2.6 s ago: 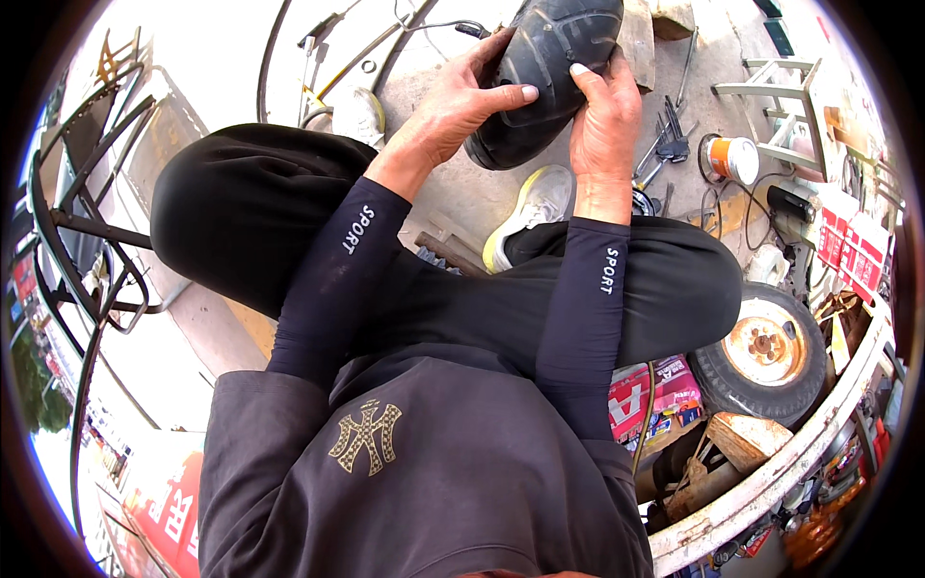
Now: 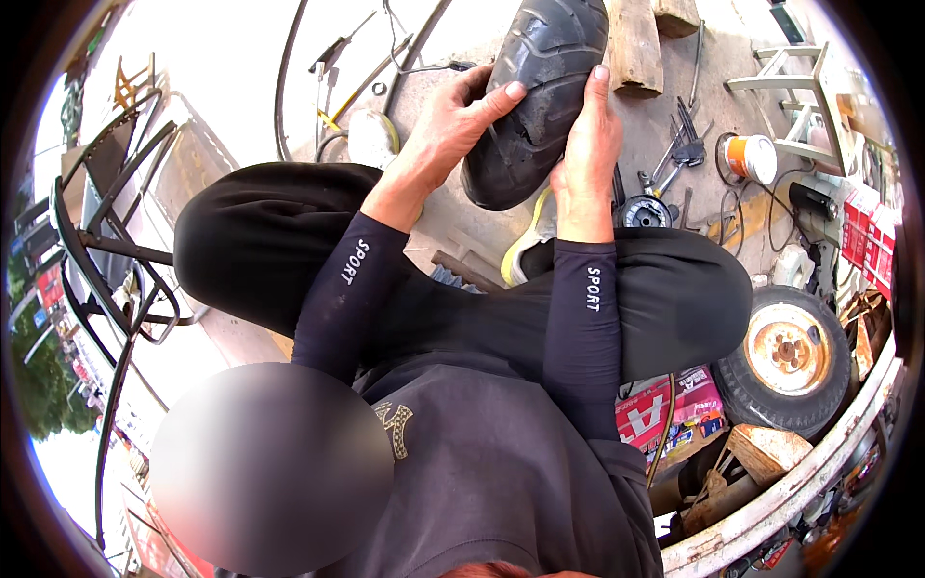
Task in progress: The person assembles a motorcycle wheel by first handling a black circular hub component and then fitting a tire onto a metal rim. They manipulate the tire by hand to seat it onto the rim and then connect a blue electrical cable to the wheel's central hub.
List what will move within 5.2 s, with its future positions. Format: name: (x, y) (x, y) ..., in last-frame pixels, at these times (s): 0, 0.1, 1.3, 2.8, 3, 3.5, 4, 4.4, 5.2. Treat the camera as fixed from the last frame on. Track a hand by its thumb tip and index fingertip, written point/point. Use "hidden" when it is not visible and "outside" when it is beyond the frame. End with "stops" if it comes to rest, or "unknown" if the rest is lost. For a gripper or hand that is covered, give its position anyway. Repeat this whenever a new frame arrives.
black scooter wheel with hub motor and cable: (538, 95) (538, 90) (542, 119) (548, 118) (547, 138) (574, 92) (568, 70) (581, 69) (579, 72)
left hand: (525, 85)/(518, 77) (524, 91)/(510, 72) (513, 100)/(503, 113) (517, 102)/(504, 122) (537, 100)/(516, 120) (555, 118)/(534, 84) (555, 139)/(536, 72) (557, 153)/(534, 80) (549, 164)/(529, 86)
right hand: (607, 69)/(563, 69) (605, 67)/(562, 68) (610, 110)/(554, 125) (617, 129)/(561, 125) (630, 126)/(579, 110) (628, 110)/(582, 100) (614, 104)/(573, 105) (580, 103)/(592, 106) (573, 120)/(599, 103)

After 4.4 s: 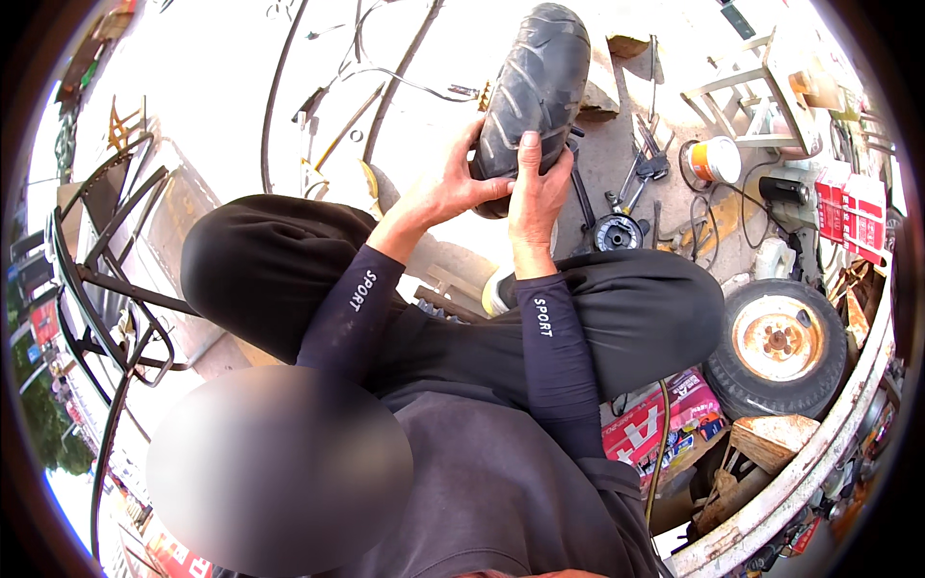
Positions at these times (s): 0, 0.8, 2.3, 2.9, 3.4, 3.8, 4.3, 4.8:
black scooter wheel with hub motor and cable: (533, 104) (532, 107) (534, 128) (512, 137) (508, 140) (511, 144) (525, 120) (528, 105)
left hand: (517, 184)/(493, 120) (511, 196)/(489, 126) (495, 136)/(490, 138) (433, 171)/(464, 187) (429, 178)/(462, 184) (434, 188)/(462, 193) (470, 124)/(492, 134) (479, 128)/(489, 137)
right hand: (533, 135)/(548, 137) (529, 151)/(554, 133) (586, 151)/(553, 150) (519, 206)/(519, 189) (509, 223)/(519, 195) (512, 233)/(527, 196) (569, 155)/(541, 153) (560, 160)/(536, 148)

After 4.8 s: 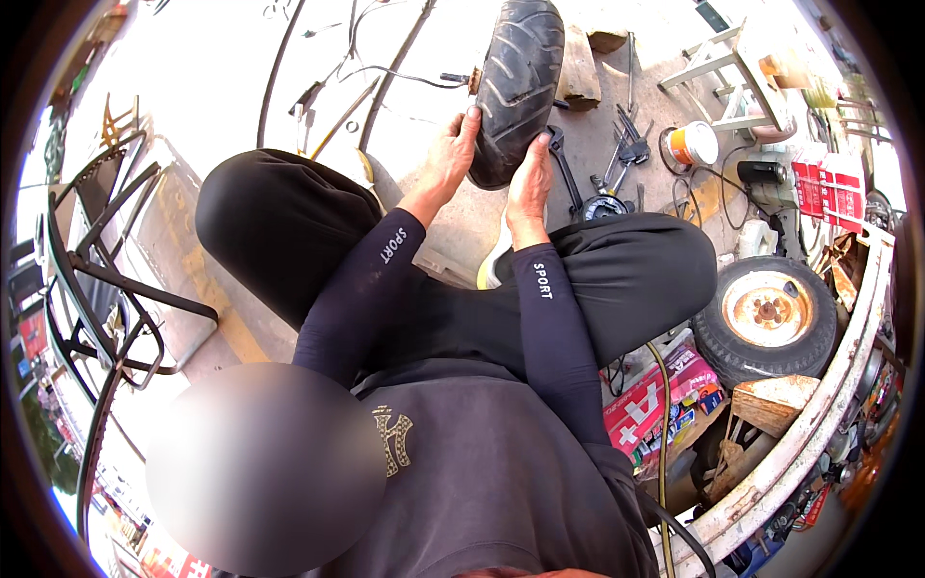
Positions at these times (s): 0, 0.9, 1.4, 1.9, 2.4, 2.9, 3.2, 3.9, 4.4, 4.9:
black scooter wheel with hub motor and cable: (517, 90) (508, 93) (494, 88) (504, 103) (510, 90) (505, 86) (505, 85) (477, 93) stops
black circular drum brake plate: (604, 211) (604, 211) (604, 211) (604, 211) (604, 211) (604, 211) (603, 220) (575, 136) (538, 127) (543, 113)
left hand: (473, 109)/(481, 122) (483, 103)/(481, 88) (515, 119)/(465, 69) (542, 128)/(486, 63) (544, 98)/(536, 38) (507, 54)/(494, 13) (506, 63)/(495, 19) (506, 66)/(486, 10) stops
right hand: (549, 135)/(525, 130) (554, 110)/(548, 98) (533, 129)/(544, 117) (499, 16)/(507, 10) (649, 113)/(657, 111) (597, 239)/(631, 257) (595, 231)/(604, 238) (579, 135)/(592, 128) (536, 133)/(551, 125) (519, 131)/(551, 118)

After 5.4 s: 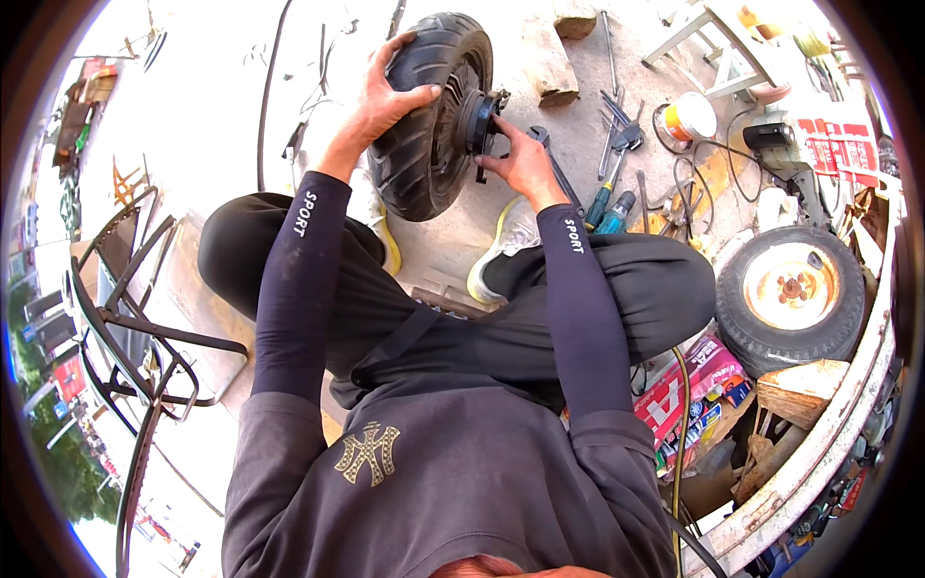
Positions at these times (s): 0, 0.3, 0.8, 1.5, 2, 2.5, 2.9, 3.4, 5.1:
black scooter wheel with hub motor and cable: (431, 116) (420, 119) (418, 115) (414, 121) (410, 122) (418, 120) (418, 123) (445, 115) (440, 131)
black circular drum brake plate: (480, 123) (469, 127) (463, 124) (458, 114) (454, 124) (463, 128) (461, 122) hidden (480, 165)
left hand: (435, 91)/(409, 37) (427, 85)/(385, 43) (420, 94)/(379, 53) (414, 94)/(371, 52) (415, 91)/(373, 53) (420, 88)/(381, 51) (420, 83)/(382, 51) (435, 104)/(418, 91) (407, 156)/(432, 65)
right hand: (483, 164)/(505, 118) (480, 162)/(494, 86) (456, 153)/(471, 100) (524, 116)/(530, 125) (508, 99)/(509, 104) (497, 148)/(477, 152) (617, 89)/(593, 85) (450, 76)/(504, 62) (494, 111)/(452, 48)

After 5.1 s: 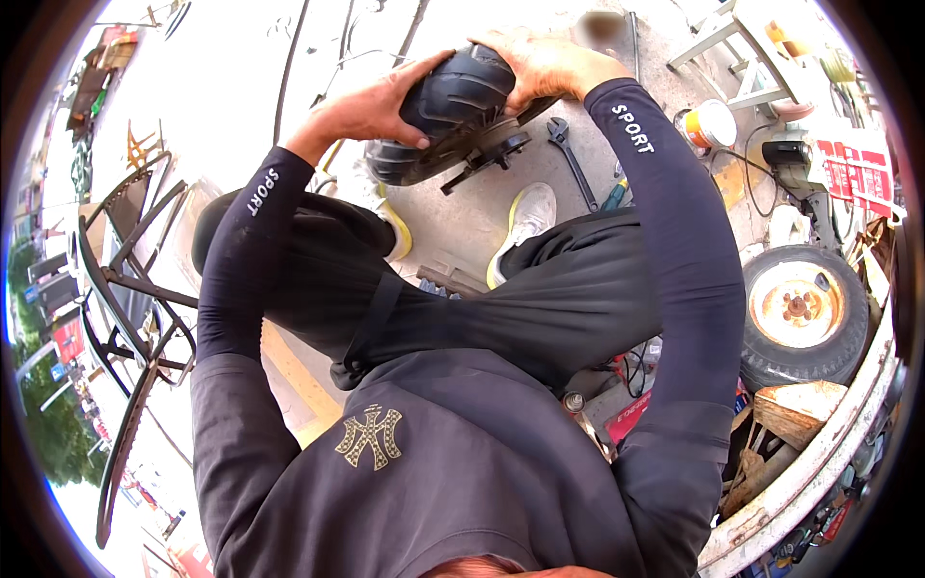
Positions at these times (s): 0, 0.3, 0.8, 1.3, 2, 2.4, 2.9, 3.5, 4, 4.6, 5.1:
black scooter wheel with hub motor and cable: (457, 113) (439, 103) (403, 124) (405, 135) (425, 114) (427, 99) (470, 164) (465, 133) (467, 121) (466, 109) (446, 135)
black circular drum brake plate: (494, 149) (409, 135) hidden hidden hidden (374, 113) (396, 171) (418, 136) (423, 112) (423, 107) hidden
left hand: (423, 135)/(454, 47) (367, 64)/(385, 27) (397, 86)/(365, 50) (418, 90)/(369, 52) (425, 46)/(390, 40) (424, 135)/(419, 129) (473, 166)/(452, 185) (404, 123)/(421, 131) (419, 118)/(424, 116) (432, 115)/(430, 105) (410, 141)/(436, 139)
right hand: (512, 97)/(474, 32) (409, 106)/(469, 41) (491, 116)/(487, 103) (491, 134)/(499, 134) (455, 127)/(469, 123) (437, 144)/(450, 149) (499, 147)/(496, 177) (449, 91)/(519, 73) (447, 73)/(513, 70) (441, 158)/(484, 144) (414, 191)/(469, 179)

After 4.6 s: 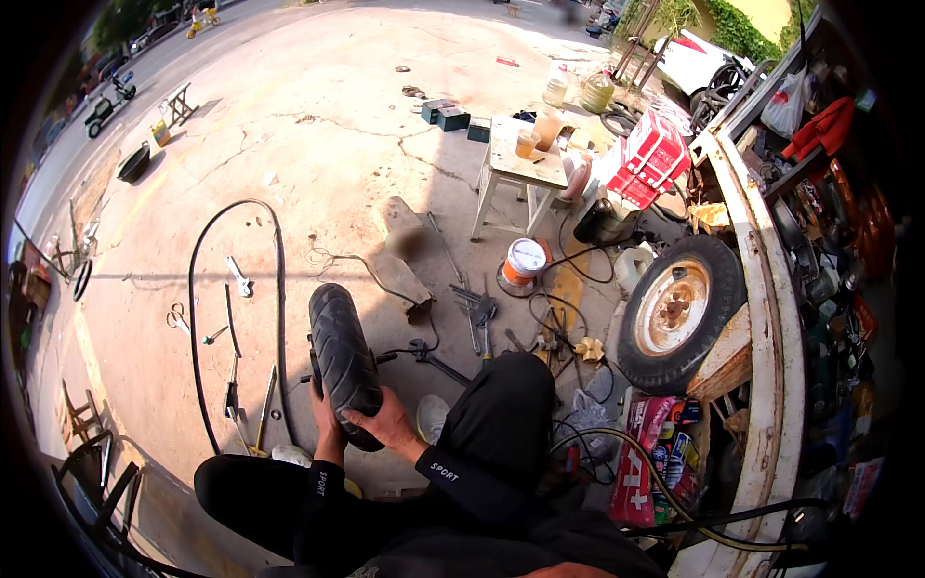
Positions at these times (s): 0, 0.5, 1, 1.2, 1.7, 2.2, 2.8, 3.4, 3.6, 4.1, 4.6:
black scooter wheel with hub motor and cable: (345, 364) (341, 391) (328, 371) (329, 371) (322, 356) (327, 356) (349, 355) (352, 358) (357, 361) (357, 367) (355, 382)
left hand: (324, 377)/(319, 369) (317, 404)/(335, 395) (296, 369)/(313, 363) (299, 370)/(316, 364) (291, 358)/(312, 353) (299, 365)/(314, 359) (328, 367)/(317, 366) (353, 356)/(337, 359) (372, 368)/(352, 367) (337, 350)/(327, 348) (352, 322)/(339, 336)
right hand: (344, 410)/(369, 386) (337, 440)/(370, 417) (315, 383)/(348, 375) (316, 378)/(349, 373) (308, 386)/(345, 348) (320, 391)/(355, 353) (347, 387)/(375, 357) (367, 343)/(387, 339) (337, 329)/(386, 303) (347, 339)/(386, 310) (333, 356)/(367, 328)

